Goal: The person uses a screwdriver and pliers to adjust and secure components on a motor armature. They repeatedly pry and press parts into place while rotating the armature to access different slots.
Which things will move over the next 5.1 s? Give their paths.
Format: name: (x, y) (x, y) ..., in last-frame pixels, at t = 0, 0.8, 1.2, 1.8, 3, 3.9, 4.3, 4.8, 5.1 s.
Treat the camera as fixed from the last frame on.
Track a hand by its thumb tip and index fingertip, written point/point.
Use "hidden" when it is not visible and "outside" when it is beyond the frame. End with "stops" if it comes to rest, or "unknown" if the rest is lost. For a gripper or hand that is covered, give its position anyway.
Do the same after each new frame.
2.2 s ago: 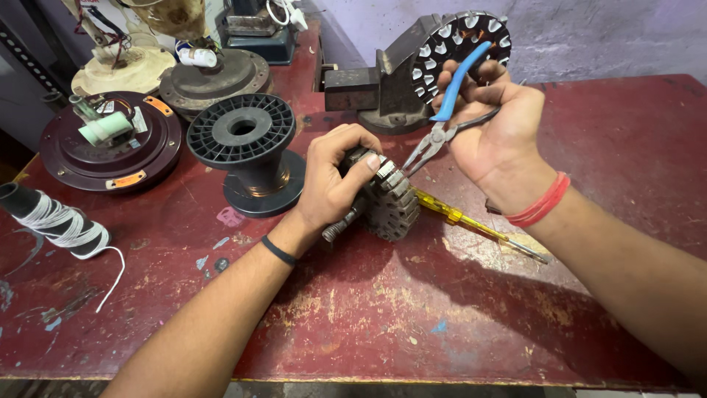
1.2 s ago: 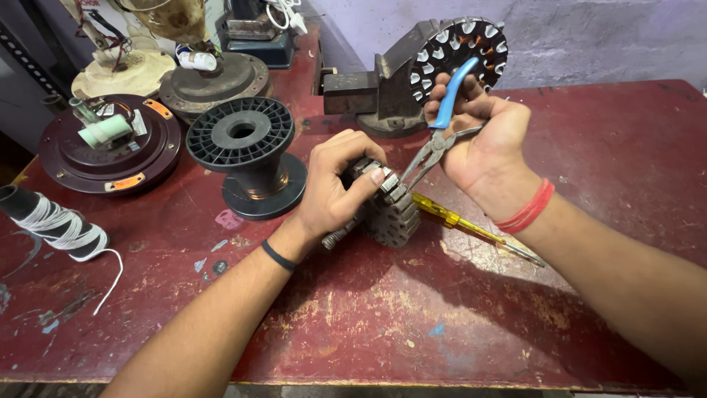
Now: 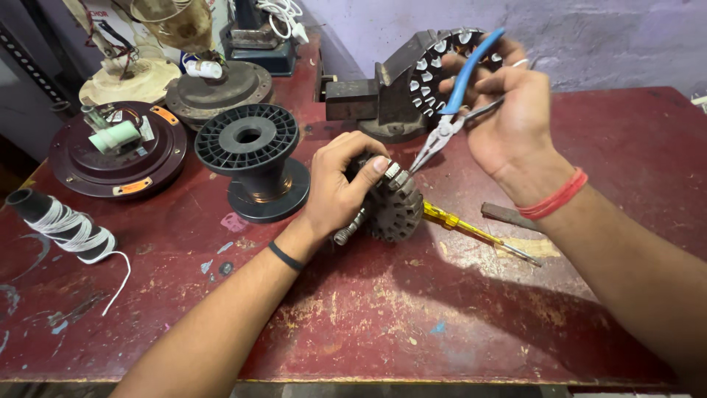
blue-handled needle-nose pliers: (452, 123) (458, 131) (458, 134) (460, 139) (449, 168) (451, 164) (449, 140) (453, 141) (464, 143)
left hand: (386, 160)/(381, 157) (391, 158)/(383, 155) (396, 163)/(386, 160) (396, 165)/(388, 162) (396, 176)/(386, 157) (402, 168)/(389, 160) (396, 166)/(393, 152) (402, 180)/(397, 155) (400, 175)/(399, 142)
right hand: (488, 80)/(485, 39) (514, 78)/(514, 20) (515, 92)/(521, 30) (509, 100)/(535, 36) (500, 140)/(556, 93) (530, 126)/(514, 91) (522, 85)/(535, 40) (535, 90)/(545, 46) (543, 112)/(565, 67)

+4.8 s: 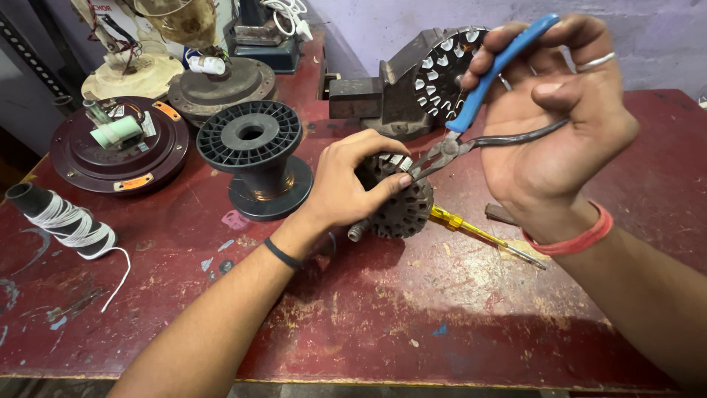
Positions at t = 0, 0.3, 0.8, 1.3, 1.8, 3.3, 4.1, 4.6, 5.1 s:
grey slotted motor armature: (399, 200) (400, 196) (402, 194) (403, 196) (405, 194) (404, 182) stops
blue-handled needle-nose pliers: (460, 140) (471, 142) (414, 217) (413, 219) (412, 211) (411, 195) (418, 191) (411, 197) (418, 198)
left hand: (407, 179)/(402, 154) (405, 174)/(405, 141) (405, 179)/(409, 146) (410, 177)/(411, 147) (408, 174)/(413, 147) (404, 162)/(403, 141) (407, 161)/(406, 143) (406, 162)/(403, 146) (409, 167)/(407, 148)
right hand: (543, 90)/(555, 45) (551, 112)/(574, 66) (390, 314)/(405, 315) (387, 327)/(396, 317) (396, 308)/(384, 294) (386, 282)/(335, 262) (400, 285)/(378, 265) (382, 298)/(342, 273) (404, 302)/(365, 279)

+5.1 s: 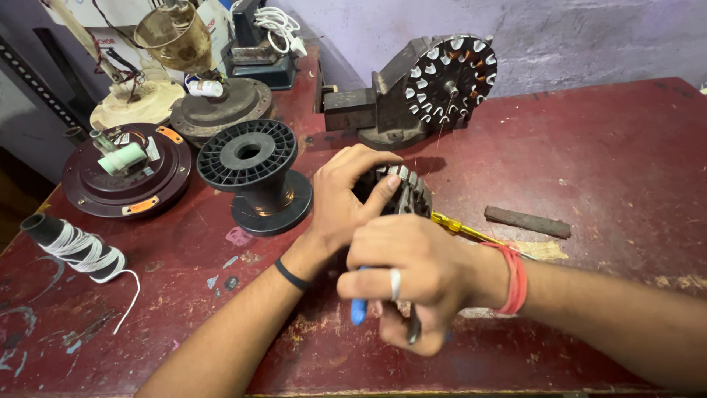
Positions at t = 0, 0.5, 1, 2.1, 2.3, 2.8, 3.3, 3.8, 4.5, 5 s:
blue-handled needle-nose pliers: (404, 209) (401, 216) (396, 220) (399, 224) (390, 275) (400, 214) (370, 286) (401, 215) (374, 267) (462, 122)
left hand: (398, 178)/(395, 159) (399, 181)/(400, 162) (393, 175)/(404, 162) (400, 201)/(406, 164) (399, 198)/(407, 163) (400, 199)/(406, 162) (404, 199)/(407, 159) (418, 205)/(405, 167) (408, 209)/(399, 166) (407, 211)/(388, 175)
right hand: (397, 313)/(355, 293) (378, 316)/(335, 298) (377, 323)/(318, 307) (378, 316)/(347, 305) (417, 279)/(383, 251) (389, 307)/(356, 297) (402, 305)/(364, 273) (397, 316)/(363, 301) (394, 288)/(392, 276) (525, 71)/(511, 43)

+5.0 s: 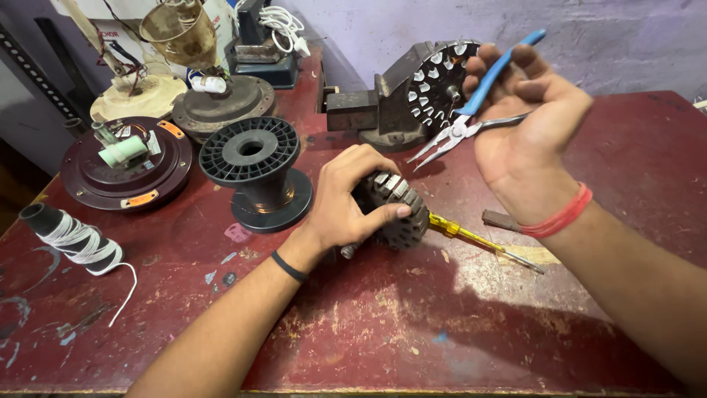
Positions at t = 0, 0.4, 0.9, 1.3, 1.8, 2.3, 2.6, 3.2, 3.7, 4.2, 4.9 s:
grey slotted motor armature: (394, 208) (397, 210) (392, 223) (387, 227) (390, 228) (394, 232) (394, 223) (396, 216) (398, 219) (402, 216) (394, 213)
blue-handled needle-nose pliers: (466, 125) (453, 133) (432, 157) (421, 167) (427, 169) (434, 167) (431, 151) (432, 142) (426, 156) (435, 174) (544, 172)
left hand: (410, 212)/(391, 176) (408, 208)/(389, 164) (381, 192)/(381, 175) (371, 169)/(373, 183) (368, 169)/(357, 191) (372, 171)/(362, 193) (370, 161)/(361, 183) (376, 152)/(369, 173) (387, 156)/(375, 179) (393, 160)/(378, 180) (381, 153)/(372, 170)
right hand: (530, 77)/(517, 49) (506, 91)/(492, 73) (469, 121)/(458, 107) (458, 128)/(443, 115) (466, 120)/(453, 99) (478, 113)/(466, 87) (474, 104)/(463, 77) (500, 90)/(504, 41) (489, 108)/(465, 56) (503, 122)/(465, 116) (631, 110)/(616, 64)

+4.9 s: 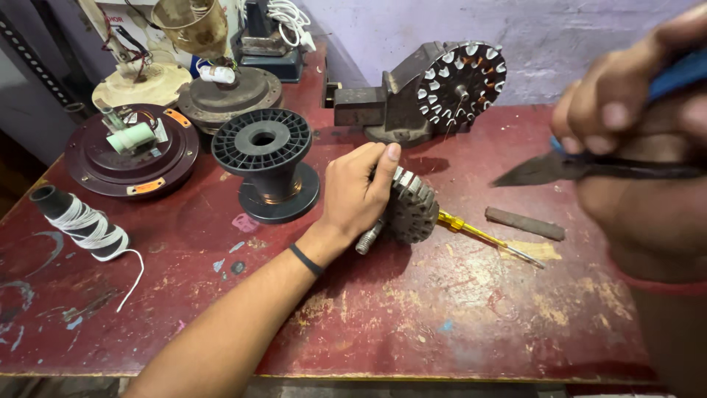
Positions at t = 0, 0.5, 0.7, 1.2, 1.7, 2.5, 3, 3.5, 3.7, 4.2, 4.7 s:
grey slotted motor armature: (408, 207) (411, 210) (415, 213) (415, 206) (416, 202) (422, 209) stops
blue-handled needle-nose pliers: (579, 165) (531, 168) (523, 174) (550, 190) stops
yellow screwdriver: (475, 232) (475, 232) (475, 232) (466, 226) (543, 125) (550, 134) (531, 147) (528, 146) (531, 140) (517, 131) (521, 128)
left hand: (398, 147)/(386, 163) (405, 178)/(401, 169) (411, 186)/(409, 173) (415, 176)/(413, 162) (420, 174)/(416, 152) (421, 199)/(427, 168) (423, 199)/(425, 174) (425, 197)/(424, 174) (425, 200)/(427, 172) (437, 209)/(429, 177) (438, 210)/(429, 180)
right hand: (659, 110)/(646, 66) (517, 177)/(534, 157) (507, 192)/(527, 173) (466, 245)/(476, 229) (543, 151)/(530, 145) (509, 155)/(517, 149) (480, 174)/(501, 166) (473, 174)/(496, 160) (478, 168)/(497, 154) (468, 170)/(484, 143) (460, 177)/(485, 143)

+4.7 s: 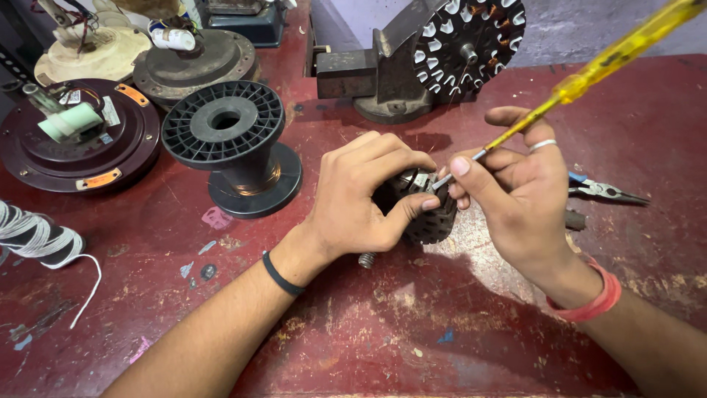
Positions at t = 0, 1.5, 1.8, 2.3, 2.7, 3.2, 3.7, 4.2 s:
yellow screwdriver: (551, 102) (572, 97) (570, 98) (610, 137) (592, 215) (585, 230) (568, 253) (599, 225)
right hand: (464, 162)/(493, 119) (464, 155)/(495, 122) (466, 153)/(497, 121) (466, 175)/(492, 154) (459, 192)/(452, 178) (449, 190)/(446, 174) (446, 186)/(447, 171) (456, 181)/(455, 177)

